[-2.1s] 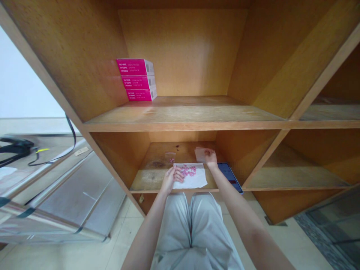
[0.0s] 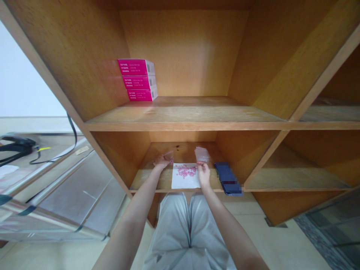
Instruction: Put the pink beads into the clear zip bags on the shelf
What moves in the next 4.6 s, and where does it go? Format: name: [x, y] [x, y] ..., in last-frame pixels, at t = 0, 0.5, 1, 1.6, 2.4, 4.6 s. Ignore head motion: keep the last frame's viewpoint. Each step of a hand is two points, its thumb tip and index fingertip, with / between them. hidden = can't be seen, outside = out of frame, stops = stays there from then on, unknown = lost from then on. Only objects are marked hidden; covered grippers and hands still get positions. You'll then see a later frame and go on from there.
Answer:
clear zip bag with pink beads: hidden [166, 156] [168, 169] [174, 170] [172, 172] [170, 166]
right hand: [199, 166]/[198, 163] [199, 166]/[198, 163] [199, 166]/[198, 163] [180, 166]/[178, 166] [174, 170]/[171, 170] [174, 163]/[174, 165]

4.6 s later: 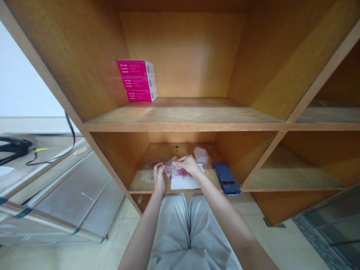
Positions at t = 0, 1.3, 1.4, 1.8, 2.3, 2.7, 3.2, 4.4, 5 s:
clear zip bag with pink beads: [170, 167] [171, 168] [170, 168] [171, 167] [174, 167] [176, 167] [177, 167] [186, 168] [186, 168]
left hand: [164, 166]/[164, 164] [178, 176]/[178, 164] [177, 176]/[175, 161] [177, 173]/[174, 160] [180, 172]/[177, 162] [181, 171]/[177, 163] [181, 171]/[178, 163] [194, 174]/[191, 167] [194, 174]/[191, 167]
right hand: [173, 163]/[174, 166] [176, 171]/[174, 170] [176, 172]/[173, 169] [177, 172]/[175, 171] [179, 169]/[178, 171] [191, 159]/[189, 160] [201, 164]/[196, 159] [201, 163]/[193, 160] [202, 164]/[194, 162]

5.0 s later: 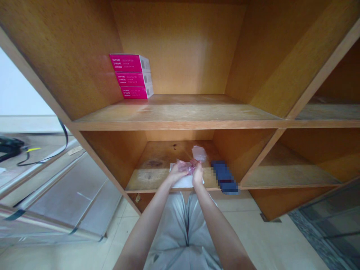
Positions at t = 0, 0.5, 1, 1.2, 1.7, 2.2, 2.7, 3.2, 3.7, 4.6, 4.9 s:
clear zip bag with pink beads: [183, 167] [185, 166] [185, 166] [184, 166] [186, 166] [179, 164] [170, 167] [171, 167] [175, 165] [179, 171] [181, 177]
left hand: [191, 173]/[188, 166] [191, 174]/[189, 166] [191, 173]/[189, 168] [191, 173]/[188, 167] [191, 173]/[190, 164] [186, 169]/[183, 163] [176, 170]/[174, 164] [175, 170]/[173, 162] [174, 170]/[174, 162] [177, 171]/[177, 166] [177, 170]/[177, 169]
right hand: [200, 162]/[192, 160] [200, 162]/[192, 160] [200, 162]/[192, 161] [200, 163]/[192, 162] [200, 162]/[192, 160] [200, 163]/[192, 160] [197, 163]/[192, 161] [180, 168]/[180, 169] [183, 166]/[184, 165] [188, 165]/[187, 167] [188, 168]/[188, 172]

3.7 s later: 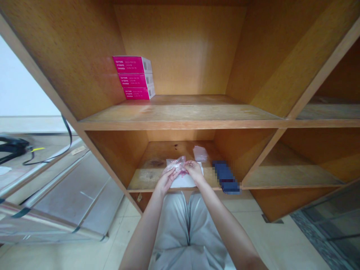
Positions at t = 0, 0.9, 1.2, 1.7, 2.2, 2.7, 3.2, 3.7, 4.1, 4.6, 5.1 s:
clear zip bag with pink beads: [176, 165] [181, 171] [182, 177] [181, 179] [182, 180] [182, 181] [182, 181] [182, 181] [182, 178] stops
left hand: [175, 169]/[175, 162] [179, 170]/[178, 166] [178, 170]/[178, 169] [179, 171]/[180, 171] stops
right hand: [184, 165]/[185, 164] [189, 164]/[189, 166] [189, 167]/[190, 172] [188, 169]/[189, 176] [186, 171]/[187, 174] [185, 173]/[186, 174] [185, 174]/[184, 173] [184, 174]/[184, 174] [187, 170]/[186, 174] stops

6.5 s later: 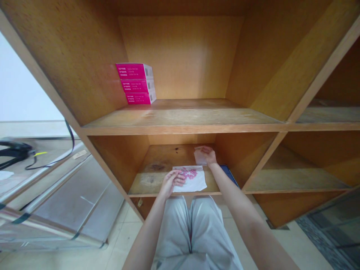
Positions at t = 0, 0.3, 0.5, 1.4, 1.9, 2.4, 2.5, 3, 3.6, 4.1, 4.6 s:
empty clear zip bag: hidden hidden [201, 156] [203, 158] [201, 157] [200, 155] [200, 155] [189, 156] [181, 173] [181, 172] [179, 175]
left hand: [178, 173]/[181, 172] [178, 173]/[182, 173] [178, 173]/[181, 173] [173, 172]/[175, 170] [173, 172]/[175, 170] [173, 172]/[175, 170] [173, 172]/[175, 170] [173, 166]/[178, 165] [177, 167]/[176, 167] [180, 168]/[180, 169] [179, 169]/[179, 170]

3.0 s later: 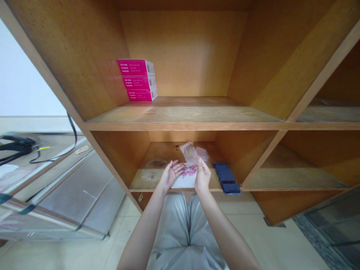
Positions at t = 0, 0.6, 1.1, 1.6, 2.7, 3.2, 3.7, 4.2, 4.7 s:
empty clear zip bag: [189, 153] [181, 170] [181, 169] [179, 171] [179, 170] [179, 171] [179, 169] stops
left hand: [174, 162]/[178, 162] [177, 164]/[176, 164] [180, 164]/[180, 166] [179, 166]/[180, 167] stops
right hand: [200, 161]/[197, 156] [190, 171]/[187, 165] [188, 165]/[181, 165] [181, 167]/[179, 166] [180, 170]/[177, 169] [182, 168]/[180, 171] [182, 166]/[179, 167] stops

